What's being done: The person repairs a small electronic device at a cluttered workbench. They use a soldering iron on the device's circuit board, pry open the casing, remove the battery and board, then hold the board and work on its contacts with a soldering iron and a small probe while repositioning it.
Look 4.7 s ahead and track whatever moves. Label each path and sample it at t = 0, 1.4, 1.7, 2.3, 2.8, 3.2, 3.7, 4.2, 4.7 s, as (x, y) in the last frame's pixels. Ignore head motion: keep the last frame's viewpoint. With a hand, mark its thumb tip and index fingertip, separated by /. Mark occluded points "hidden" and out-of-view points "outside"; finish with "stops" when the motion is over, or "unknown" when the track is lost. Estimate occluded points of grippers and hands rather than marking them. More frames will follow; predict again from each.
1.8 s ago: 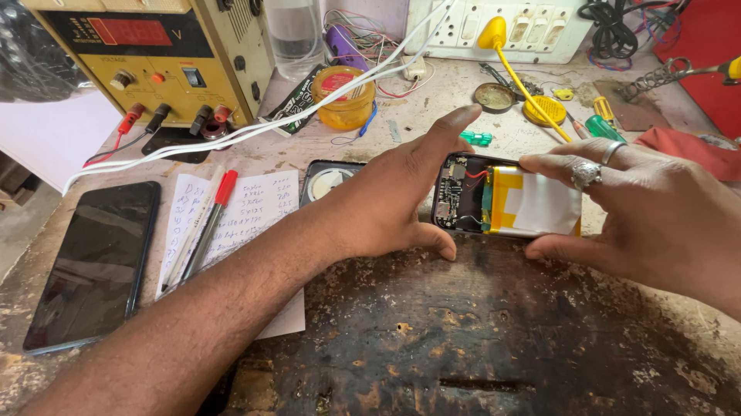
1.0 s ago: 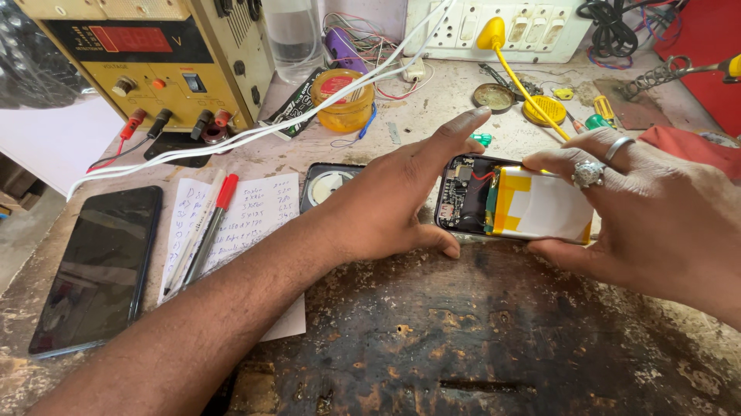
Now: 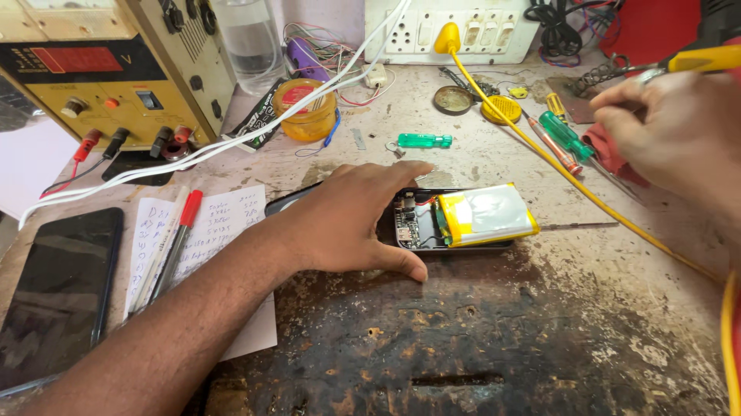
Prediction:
open power bank case with yellow-edged battery and circuit board: (463, 220) (475, 220) (475, 220) (475, 220) (475, 220) (475, 220) (475, 220) (467, 217) (486, 219)
translucent green screwdriver handle: (425, 141) (425, 141) (449, 120) (487, 151) (497, 160) (479, 153) (489, 150) (497, 112) (501, 123)
thin metal screwdriver shaft: (579, 225) hidden (580, 113) (593, 98) (563, 124) (543, 124) (497, 155) (456, 183) (468, 189)
left hand: (421, 284)/(425, 163) (418, 138)/(425, 110) (430, 138)/(440, 121) (469, 170)/(484, 140) (474, 177)/(488, 149) (469, 160)/(481, 127) (504, 150)/(476, 89) (417, 285)/(414, 181) (446, 267)/(446, 150)
right hand: (607, 114)/(605, 102) (563, 178)/(548, 157) (593, 84)/(610, 59) (600, 81)/(615, 66) (590, 105)/(571, 101) (554, 116)/(548, 104) (510, 163)/(524, 143) (514, 137)/(521, 53) (518, 154)/(555, 63)

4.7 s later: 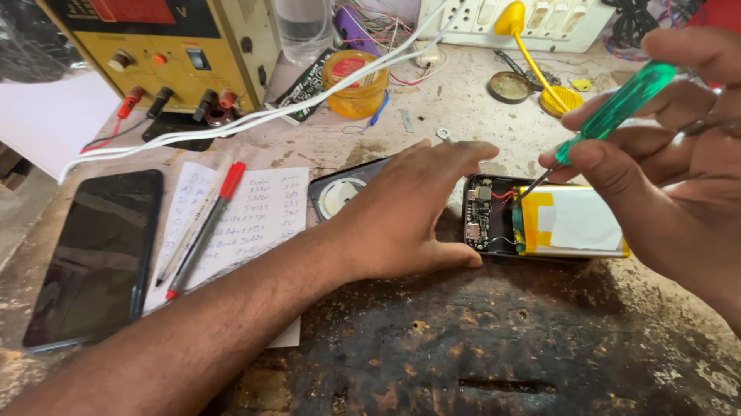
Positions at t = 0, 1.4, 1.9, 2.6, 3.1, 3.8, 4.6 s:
open power bank case with yellow-edged battery and circuit board: (542, 218) (531, 217) (507, 206) (533, 223) (537, 223) (539, 225) (543, 221)
translucent green screwdriver handle: (616, 112) (557, 210) (507, 243) (531, 202) (541, 192) (528, 214) (531, 192)
thin metal screwdriver shaft: (535, 184) (499, 237) (489, 245) (492, 234) stops
left hand: (479, 264)/(496, 141) (478, 269)/(491, 155) (476, 267)/(482, 146) (475, 264)/(472, 234) (472, 265)/(478, 238) (470, 266)/(480, 240) (457, 251)/(477, 240)
right hand: (579, 151)/(642, 53) (549, 240)/(586, 156) (561, 246)/(541, 228) (572, 212)/(552, 182) (575, 216)/(562, 164) (538, 211)/(544, 172) (554, 212)/(527, 155)

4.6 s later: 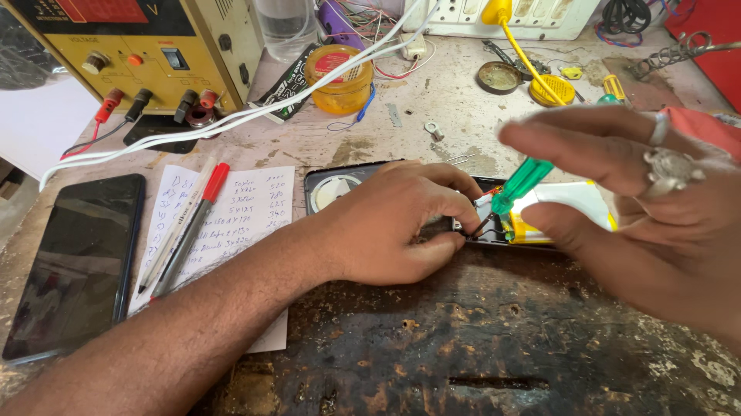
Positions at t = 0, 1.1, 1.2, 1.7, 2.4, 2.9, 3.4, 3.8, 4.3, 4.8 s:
translucent green screwdriver handle: (521, 184) (573, 118) (576, 109) (566, 112) (567, 114) (628, 115) (574, 162) (571, 165) (566, 167) (544, 182)
thin metal screwdriver shaft: (482, 225) (511, 180) (512, 172) (510, 172) (507, 180) (527, 164) (507, 188) (505, 190) (502, 192) (502, 200)
left hand: (450, 246)/(471, 234) (452, 233)/(455, 232) (451, 228)/(467, 226) (410, 157)/(405, 155) (464, 214)/(444, 136) (479, 271)/(499, 130) (474, 269)/(493, 148) (477, 273)/(495, 153) (477, 271)/(494, 152) (479, 279)/(497, 167)
right hand: (546, 204)/(516, 146) (574, 120)/(576, 64) (587, 108)/(589, 54) (576, 114)/(572, 71) (569, 117)/(599, 50) (615, 128)/(649, 76) (567, 179)/(599, 123) (568, 182)/(607, 126) (566, 192)/(607, 131) (578, 184)/(563, 156)

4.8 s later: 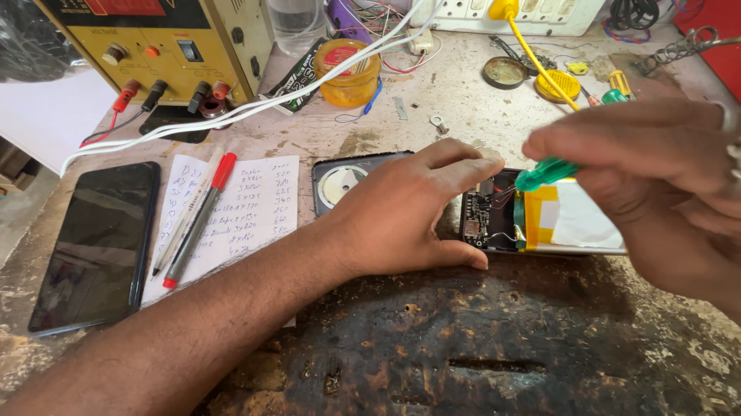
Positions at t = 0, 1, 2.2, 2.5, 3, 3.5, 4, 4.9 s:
open power bank case with yellow-edged battery and circuit board: (541, 214) (535, 212) (520, 213) (521, 213) (520, 213) (529, 213) (523, 215) (518, 216)
translucent green screwdriver handle: (546, 174) (528, 176) (538, 153) (540, 155) (540, 142) (619, 94) (602, 109) (570, 154)
thin metal screwdriver shaft: (505, 192) (494, 192) (490, 188) (490, 189) (490, 186) (553, 164) hidden hidden
left hand: (481, 272)/(501, 162) (479, 268)/(484, 190) (473, 273)/(469, 200) (473, 273)/(468, 196) (475, 272)/(472, 195) (463, 200)/(459, 196) (451, 182)/(448, 186) (424, 210)/(423, 204)
right hand: (580, 177)/(565, 149) (561, 190)/(538, 167) (552, 162)/(543, 115) (532, 170)/(529, 115) (529, 170)/(531, 108) (612, 86)/(619, 37) (575, 121)/(557, 97) (548, 150)/(531, 129)

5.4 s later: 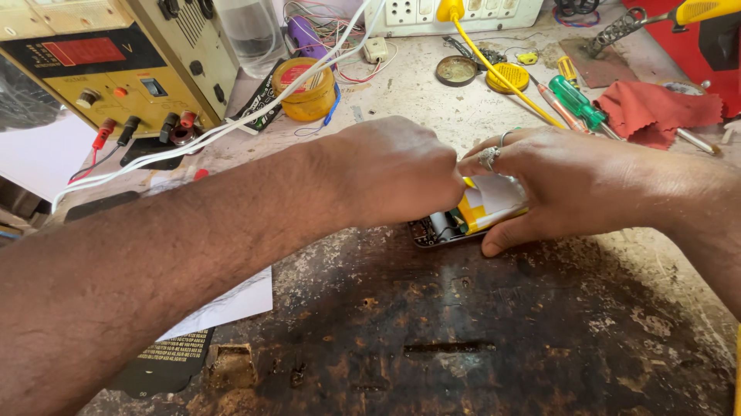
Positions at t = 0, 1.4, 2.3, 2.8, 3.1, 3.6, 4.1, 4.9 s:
open power bank case with yellow-edged battery and circuit board: (475, 210) (470, 207) (446, 183) (439, 188) (439, 194) (447, 197) (447, 198) (449, 204)
dark back cover with white charging coil: hidden (349, 192) (291, 190) stops
thin metal screwdriver shaft: hidden hidden (577, 183) (577, 183) (577, 183) (577, 183) (577, 183) (531, 144)
left hand: (415, 192)/(411, 192) (353, 169)/(360, 163) (420, 195)/(397, 106) (390, 156)/(400, 119) (395, 156)/(407, 125) (410, 181)/(415, 113) (412, 185)/(426, 115) (412, 189)/(413, 129)
right hand: (486, 257)/(460, 171) (489, 255)/(455, 171) (597, 131)/(595, 110) (604, 153)/(610, 144) (578, 181)/(560, 156) (578, 152)/(578, 119) (626, 107)/(628, 92) (538, 179)/(562, 157)

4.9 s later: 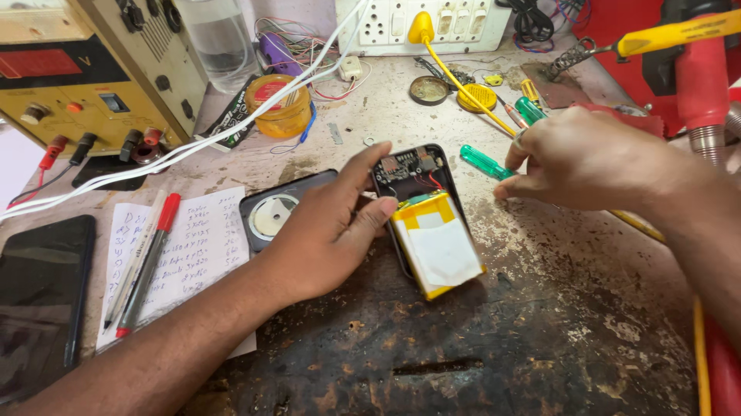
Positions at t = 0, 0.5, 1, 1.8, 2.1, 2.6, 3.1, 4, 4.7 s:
open power bank case with yellow-edged battery and circuit board: (427, 220) (459, 261) (459, 261) (459, 261) (459, 261) (465, 261) (465, 261) (461, 255) (444, 235)
translucent green screwdriver handle: (486, 163) (441, 153) (423, 162) (397, 162) (416, 184) (416, 184) (416, 184) (472, 117) (500, 135)
thin metal screwdriver shaft: (506, 162) (481, 141) (458, 155) (480, 147) (487, 145) (494, 152) (484, 177) hidden hidden
left hand: (390, 205)/(388, 146) (411, 219)/(402, 146) (410, 184)/(379, 175) (383, 175)/(372, 161) (411, 179)/(376, 148) (467, 252)/(390, 165) (491, 273)/(408, 168) (497, 314)/(429, 197) (444, 283)/(423, 177)
right hand: (507, 192)/(527, 171) (479, 157)/(468, 137) (472, 160)/(466, 147) (495, 132)/(477, 120) (484, 131)/(476, 112) (445, 168)/(447, 177) (451, 187)/(448, 176) (474, 143)/(484, 133) (511, 145)/(512, 131)

